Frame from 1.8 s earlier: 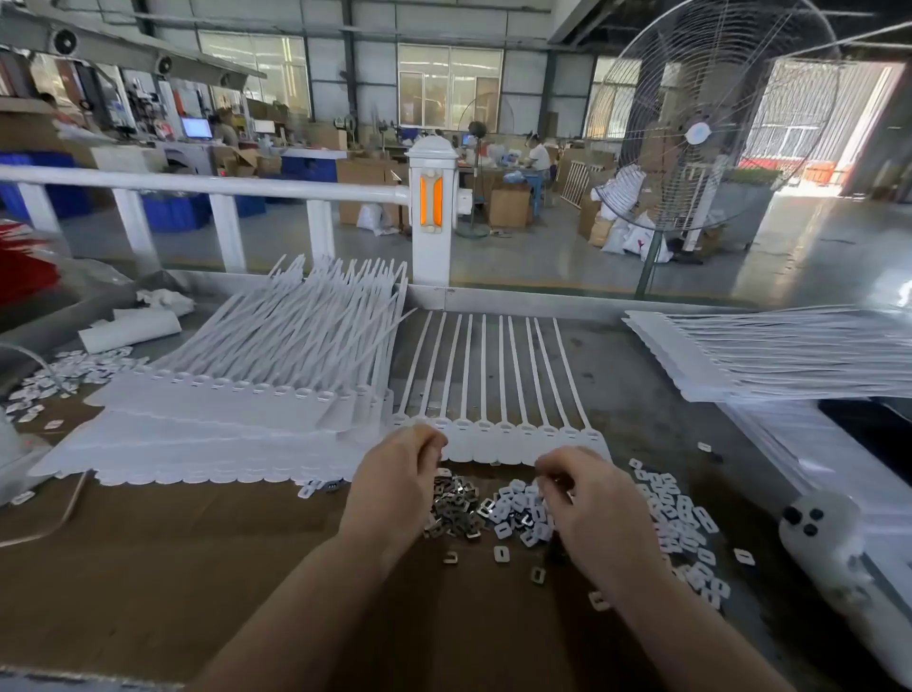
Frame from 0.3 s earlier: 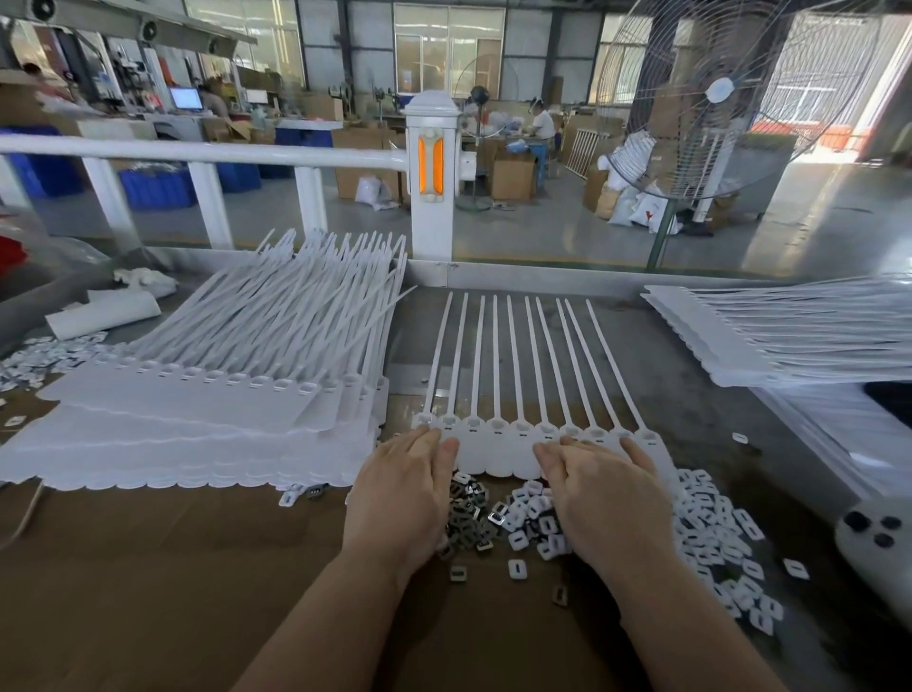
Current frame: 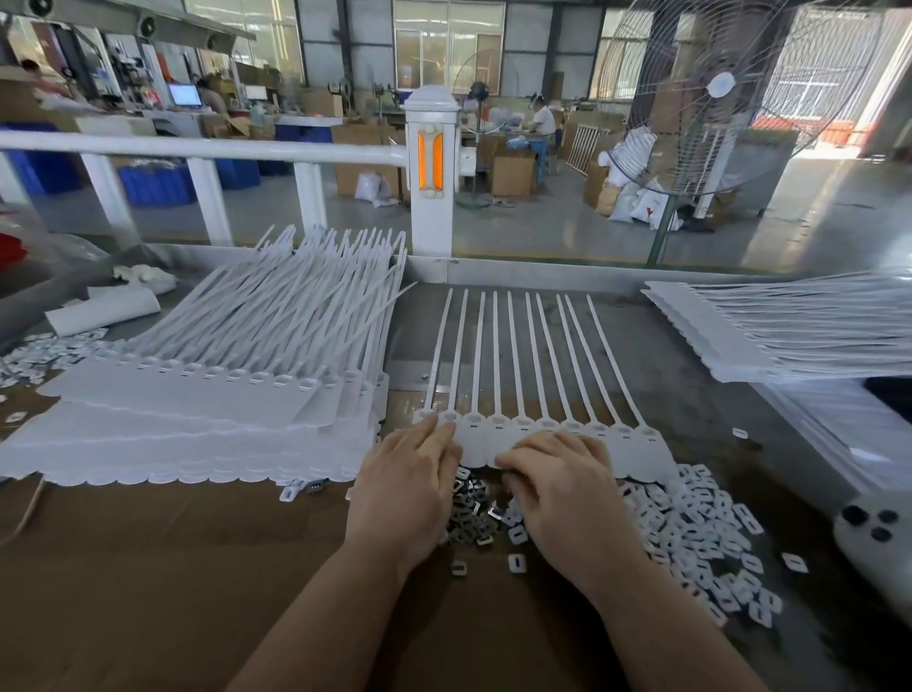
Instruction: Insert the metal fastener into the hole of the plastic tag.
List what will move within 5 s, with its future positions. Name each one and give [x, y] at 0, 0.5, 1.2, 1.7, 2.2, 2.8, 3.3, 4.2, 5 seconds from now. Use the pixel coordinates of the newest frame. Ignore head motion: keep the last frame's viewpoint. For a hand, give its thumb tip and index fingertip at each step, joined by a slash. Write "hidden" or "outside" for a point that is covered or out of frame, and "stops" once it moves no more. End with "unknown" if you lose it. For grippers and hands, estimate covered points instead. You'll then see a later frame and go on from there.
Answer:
small metal fastener: hidden [478, 486] [504, 417] [484, 420] [482, 420] [467, 448] [470, 445] [426, 414] [422, 418]
left hand: [456, 435]/[453, 400] [467, 446]/[473, 413] [467, 408]/[476, 402] [484, 419]/[488, 411] [480, 421]/[484, 410] [474, 411]/[478, 400] [477, 442]/[474, 429] [411, 398]/[428, 397] [401, 409]/[426, 401]
right hand: [505, 480]/[498, 463] [478, 481]/[475, 472] [505, 411]/[505, 411] [487, 420]/[482, 416] [482, 418]/[477, 414] [488, 420]/[477, 415] [501, 431]/[487, 425] [505, 436]/[494, 430] [508, 436]/[493, 428]

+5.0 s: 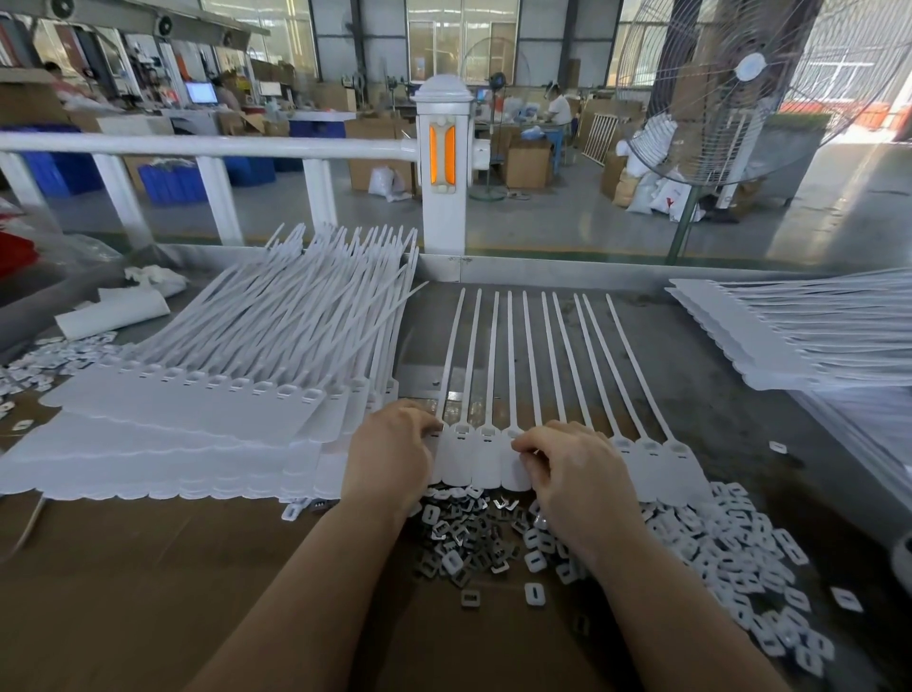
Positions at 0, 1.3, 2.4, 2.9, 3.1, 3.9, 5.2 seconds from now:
small metal fastener: hidden [475, 502] [495, 446] [468, 434] [467, 434] [467, 435] hidden
left hand: [411, 419]/[438, 410] [427, 435]/[462, 445] [493, 445]/[494, 448] [461, 422]/[471, 426] [463, 419]/[469, 423] [460, 424]/[470, 423] [500, 453]/[517, 442]
right hand: [525, 449]/[509, 441] [470, 493]/[461, 493] [497, 436]/[487, 439] [527, 420]/[521, 422] [529, 423]/[522, 422] [527, 428]/[517, 426] [505, 452]/[502, 441]

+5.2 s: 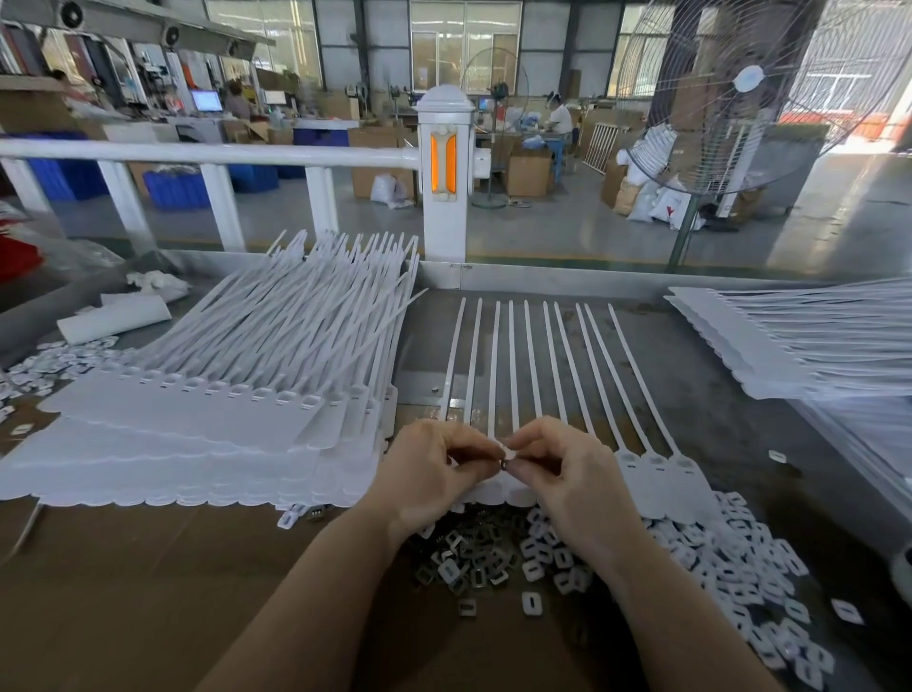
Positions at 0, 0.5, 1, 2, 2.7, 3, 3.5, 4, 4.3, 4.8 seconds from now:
small metal fastener: [504, 462] [490, 430] [491, 441] [490, 445] hidden hidden hidden hidden hidden hidden
small metal fastener: hidden hidden hidden hidden [483, 525] [485, 530] [499, 489] [511, 455] [515, 449] [515, 444]
left hand: [499, 461]/[515, 449] [484, 422]/[494, 424] [479, 427]/[488, 430] [481, 432]/[491, 433] [480, 439]/[496, 419] [481, 439]/[499, 421] [479, 446]/[496, 424] [481, 450]/[504, 431] [485, 450]/[505, 433] [494, 457]/[510, 439]
right hand: [504, 459]/[500, 448] [527, 432]/[519, 422] [532, 438]/[523, 430] [534, 440]/[523, 436] [477, 533]/[454, 513] [476, 526]/[466, 523] [537, 441]/[530, 441] [517, 440]/[511, 447] [525, 436]/[515, 440] [523, 435]/[517, 439]

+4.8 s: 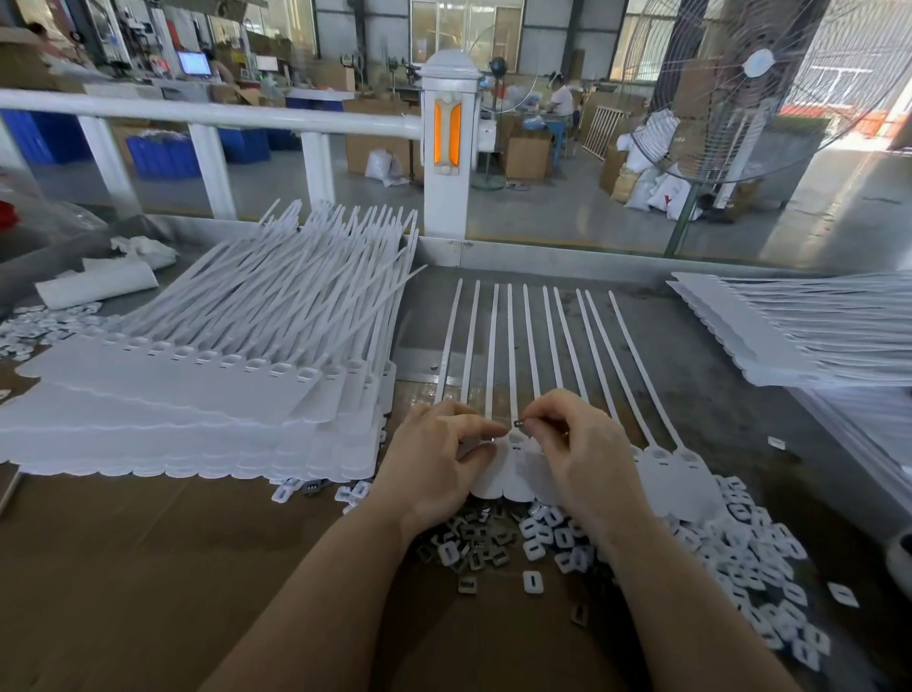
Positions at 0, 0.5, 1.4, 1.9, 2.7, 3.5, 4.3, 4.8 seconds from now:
right hand: [525, 414]/[520, 418] [504, 428]/[495, 422] [530, 415]/[518, 412] [526, 417]/[518, 415] [529, 415]/[513, 413] [540, 427]/[509, 417] [486, 487]/[478, 482] [473, 508]/[467, 507]

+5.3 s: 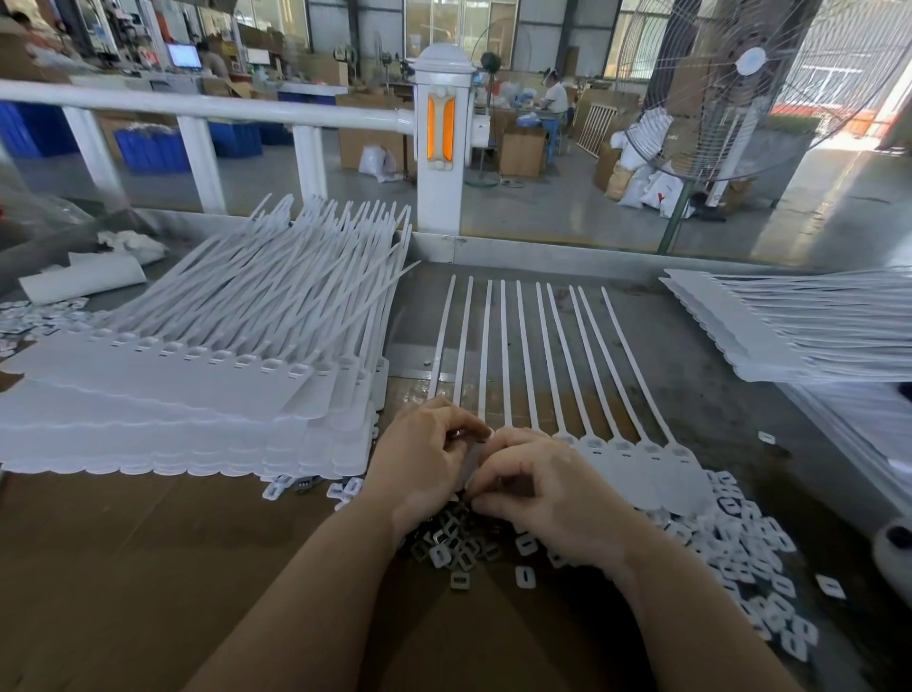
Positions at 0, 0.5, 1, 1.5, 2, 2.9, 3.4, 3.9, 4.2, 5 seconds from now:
small metal fastener: [466, 498] [481, 474] stops
right hand: [466, 498]/[457, 498] [484, 472]/[468, 470] [552, 420]/[542, 420] [549, 427]/[524, 418] [560, 432]/[539, 412] [558, 421]/[548, 424] [579, 422]/[563, 426] [585, 417]/[565, 416] [597, 426]/[560, 432] [542, 434]/[527, 433]

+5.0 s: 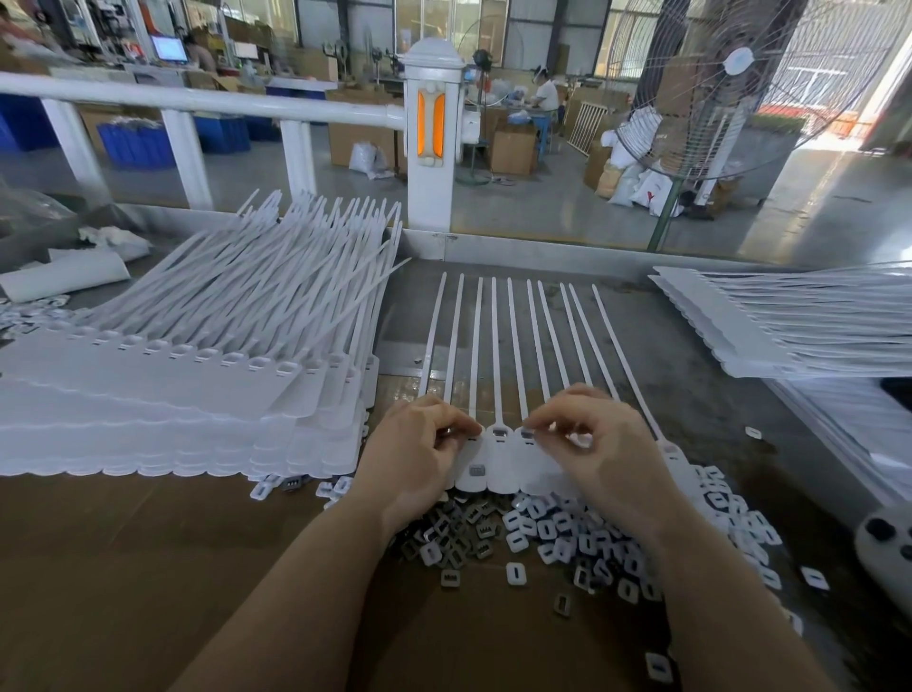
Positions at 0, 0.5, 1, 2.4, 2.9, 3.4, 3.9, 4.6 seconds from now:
small metal fastener: [477, 469] [477, 469] [477, 469] [463, 434] [461, 435] [445, 424] stops
left hand: [463, 423]/[486, 421] [464, 425]/[486, 423] [464, 449]/[480, 452] [464, 426]/[472, 424] [461, 430]/[474, 424] [448, 417]/[461, 402] [448, 419]/[456, 394] [452, 418]/[459, 402]
right hand: [531, 431]/[517, 429] [436, 540]/[422, 524] [516, 436]/[509, 436] [466, 440]/[459, 443] [464, 443]/[462, 438] [464, 450]/[468, 436] [464, 449]/[471, 435] [464, 473]/[457, 465]

